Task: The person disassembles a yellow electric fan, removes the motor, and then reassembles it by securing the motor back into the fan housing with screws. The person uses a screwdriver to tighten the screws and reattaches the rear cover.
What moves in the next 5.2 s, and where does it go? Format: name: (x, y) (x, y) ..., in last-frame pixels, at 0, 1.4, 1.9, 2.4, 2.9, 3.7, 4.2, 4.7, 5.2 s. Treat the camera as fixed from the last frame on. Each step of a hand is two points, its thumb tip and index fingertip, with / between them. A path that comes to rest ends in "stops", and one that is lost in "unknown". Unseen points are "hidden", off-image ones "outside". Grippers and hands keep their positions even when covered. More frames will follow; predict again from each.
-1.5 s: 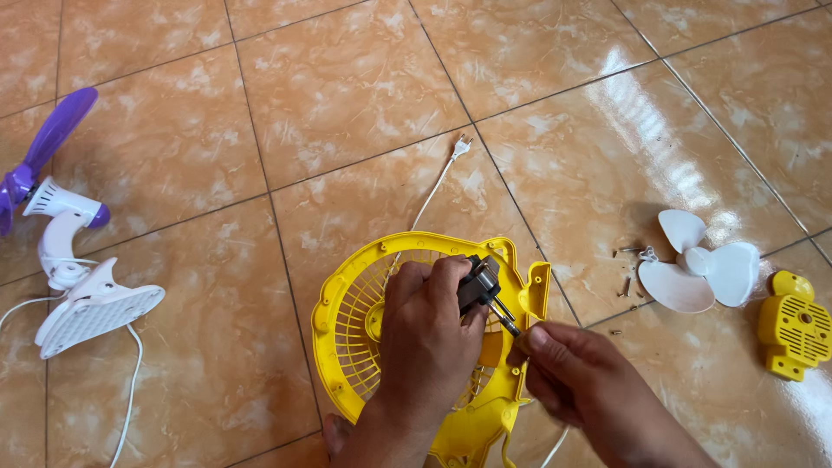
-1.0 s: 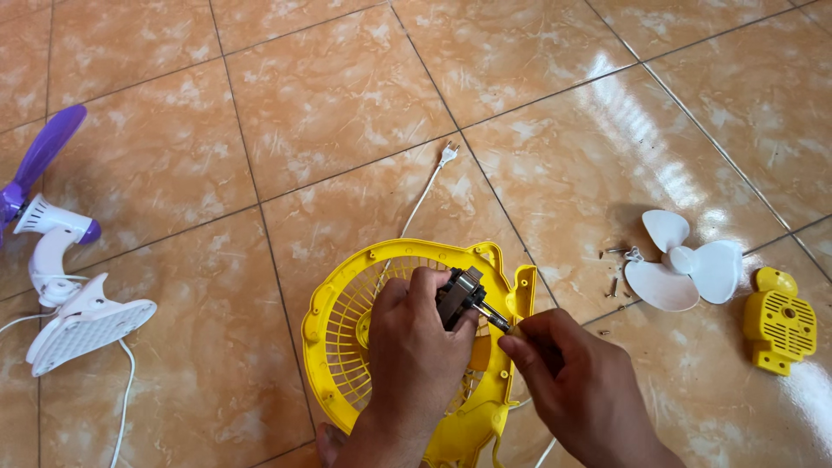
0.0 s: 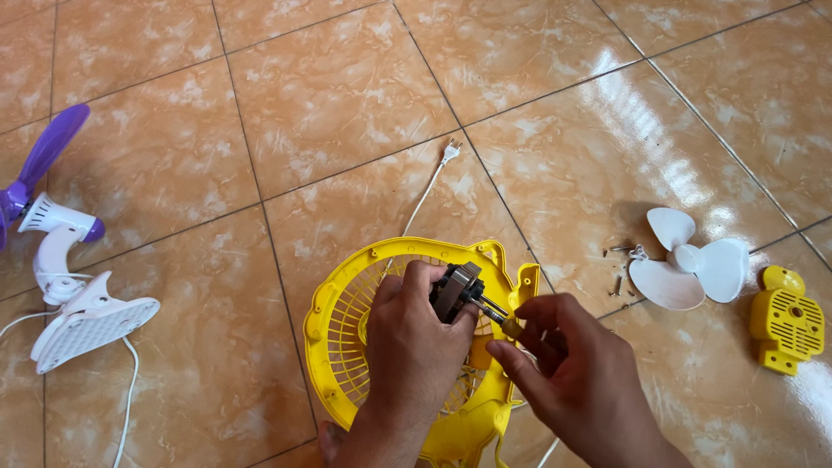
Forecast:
black and metal fan motor: (456, 291) (457, 293) (454, 278) (457, 280) (455, 286) (384, 264) (387, 302) (388, 330) (417, 339)
red-handled screwdriver: (515, 329) (518, 331) (537, 305) (532, 301) (528, 305) (566, 311) (564, 370) stops
left hand: (474, 307)/(440, 273) (476, 309)/(438, 278) (469, 292)/(433, 267) (475, 291)/(436, 268) (483, 301)/(439, 278) (377, 256)/(356, 240) (384, 302)/(370, 274) (390, 328)/(372, 302) (418, 333)/(414, 313)
right hand: (501, 351)/(517, 333) (501, 344)/(522, 337) (545, 326)/(551, 298) (537, 320)/(544, 294) (529, 329)/(536, 307) (567, 323)/(575, 315) (560, 315)/(569, 290) (491, 425)/(454, 376) (464, 376)/(456, 328)

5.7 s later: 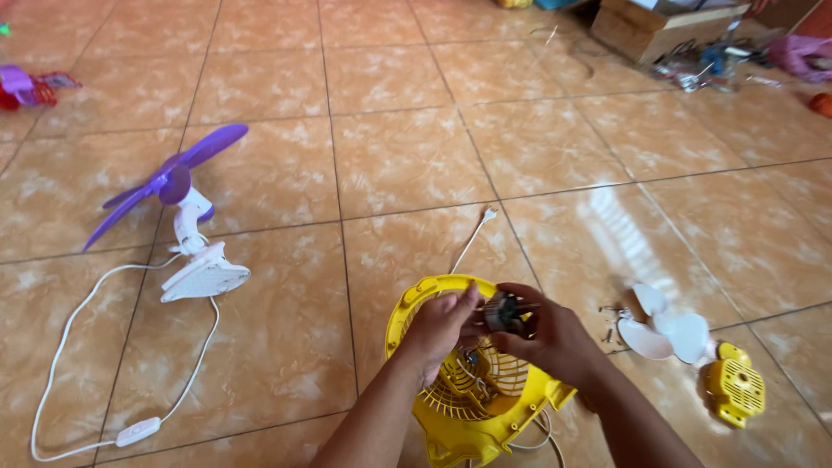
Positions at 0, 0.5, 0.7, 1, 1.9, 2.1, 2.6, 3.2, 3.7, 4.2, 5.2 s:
black and metal fan motor: (504, 313) (514, 317) (513, 317) (518, 311) (528, 294) (528, 294) (506, 309) (479, 336) stops
yellow fan housing with grille: (471, 364) (471, 364) (471, 364) (471, 364) (471, 364) (471, 364) (471, 364) (462, 352) (459, 357) (457, 340) (470, 348)
small black rotary switch: hidden hidden hidden (475, 350) (485, 372) (497, 345) (458, 317) (434, 315) (436, 331) (433, 316) (440, 324)
left hand: (473, 292)/(486, 306) (471, 360)/(477, 347) (460, 360)/(465, 349) (469, 356)/(468, 345) (476, 348)/(488, 335) (472, 344)/(496, 318) (465, 322)/(457, 308) (432, 318)/(438, 311) (426, 333)/(432, 326) (421, 323)/(431, 300) (422, 313)/(430, 303)
right hand: (495, 341)/(500, 290) (514, 340)/(508, 294) (513, 338)/(506, 293) (519, 332)/(514, 284) (526, 308)/(530, 271) (524, 309)/(528, 271) (505, 332)/(505, 290) (468, 353)/(487, 325) (466, 344)/(486, 317) (465, 342)/(486, 318) (467, 349)/(487, 321)

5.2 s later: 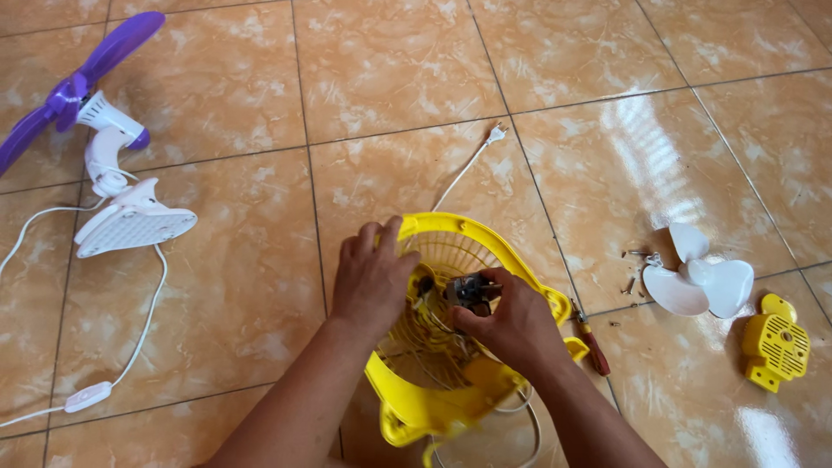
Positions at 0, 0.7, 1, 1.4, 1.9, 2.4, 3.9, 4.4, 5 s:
black and metal fan motor: (471, 294) (473, 293) (473, 294) (470, 301) (481, 280) (467, 294) (431, 323) (445, 316) (435, 325)
left hand: (402, 272)/(412, 258) (421, 297)/(424, 295) (410, 307)/(415, 303) (415, 301)/(422, 295) (407, 297)/(415, 288) (392, 305)/(398, 301) (392, 305)/(396, 302) (400, 320)/(403, 312) (398, 314)/(402, 309)
right hand: (455, 318)/(483, 280) (459, 315)/(492, 276) (458, 317)/(490, 277) (456, 322)/(481, 285) (462, 304)/(495, 256) (453, 319)/(477, 265) (436, 355)/(437, 290) (444, 349)/(450, 286) (435, 357)/(439, 298)

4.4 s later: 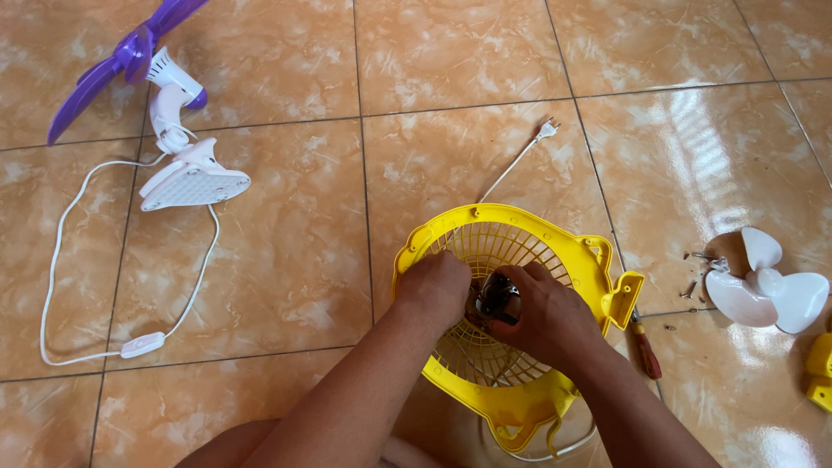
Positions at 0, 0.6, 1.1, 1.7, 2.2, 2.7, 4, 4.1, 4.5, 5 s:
yellow fan housing with grille: (501, 315) (498, 314) (496, 315) (500, 313) (506, 307) (515, 283) (513, 285) (514, 285) (514, 281) (526, 282)
left hand: (448, 298)/(450, 289) (445, 291)/(448, 287) (447, 284)/(449, 280) (448, 289)/(450, 282) (431, 290)/(387, 229) (448, 272)/(450, 207) (463, 326)/(475, 303) (470, 320)/(481, 300) (469, 320)/(480, 292) (469, 312)/(470, 315)
right hand: (493, 330)/(501, 267) (483, 336)/(490, 278) (473, 332)/(497, 290) (478, 329)/(501, 286) (470, 317)/(508, 285) (511, 323)/(509, 258) (565, 315)/(519, 292) (565, 318)/(519, 293) (556, 301)/(523, 283) (514, 320)/(509, 247)

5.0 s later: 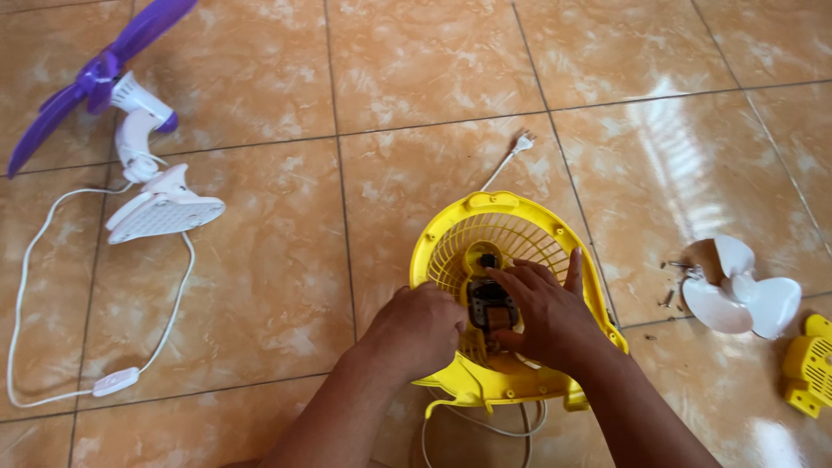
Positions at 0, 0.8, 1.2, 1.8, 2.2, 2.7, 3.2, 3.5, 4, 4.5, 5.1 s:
black and metal fan motor: (491, 307) (484, 311) (515, 310) stops
red-handled screwdriver: (620, 351) (620, 351) (620, 351) (620, 351) (620, 351) (628, 328) (694, 312) (691, 314) (623, 255) (622, 244) (605, 258)
small metal screw: (651, 337) (651, 337) (651, 337) (651, 337) (651, 337) (651, 337) (651, 337) (647, 339) (598, 248) (555, 222) (556, 213)
left hand: (452, 334)/(453, 336) (445, 342)/(464, 323) (444, 335)/(467, 317) (485, 273)/(506, 256) (480, 276)/(499, 254) (483, 272)/(504, 257) (487, 265)/(507, 251) (494, 263)/(516, 245) (590, 258)/(594, 242) (538, 213)/(539, 214) (536, 209)/(539, 214)
right hand: (497, 339)/(489, 266) (494, 352)/(487, 274) (509, 318)/(505, 265) (641, 273)/(643, 269) (656, 322)/(666, 320) (612, 327)/(619, 329) (668, 313)/(678, 317) (665, 315)/(680, 324) (594, 242)/(584, 254) (601, 243)/(584, 211) (574, 270)/(567, 221)

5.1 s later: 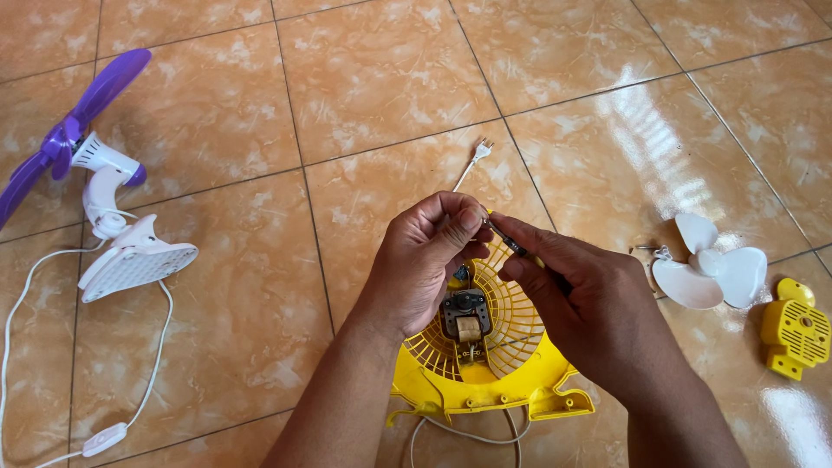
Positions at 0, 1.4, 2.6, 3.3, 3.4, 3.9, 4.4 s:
red-handled screwdriver: (526, 256) (529, 247) (575, 213) (529, 253) (529, 257) (533, 261) (538, 268)
yellow fan housing with grille: (474, 319) (474, 319) (474, 319) (465, 314) (466, 314) (496, 340) (492, 341)
small metal screw: (484, 216) (490, 215) (547, 172) (495, 237) (493, 237) (497, 245) (500, 258)
left hand: (471, 213)/(479, 217) (479, 209)/(488, 209) (476, 271)/(483, 259) (440, 262)/(451, 256) (433, 261)/(447, 248) (445, 289)/(451, 280) (465, 300)/(471, 298)
right hand: (514, 269)/(502, 221) (520, 255)/(524, 242) (571, 221)/(569, 208) (531, 261)/(530, 249) (530, 262)/(530, 248) (532, 266)/(530, 255) (536, 274)/(539, 265)

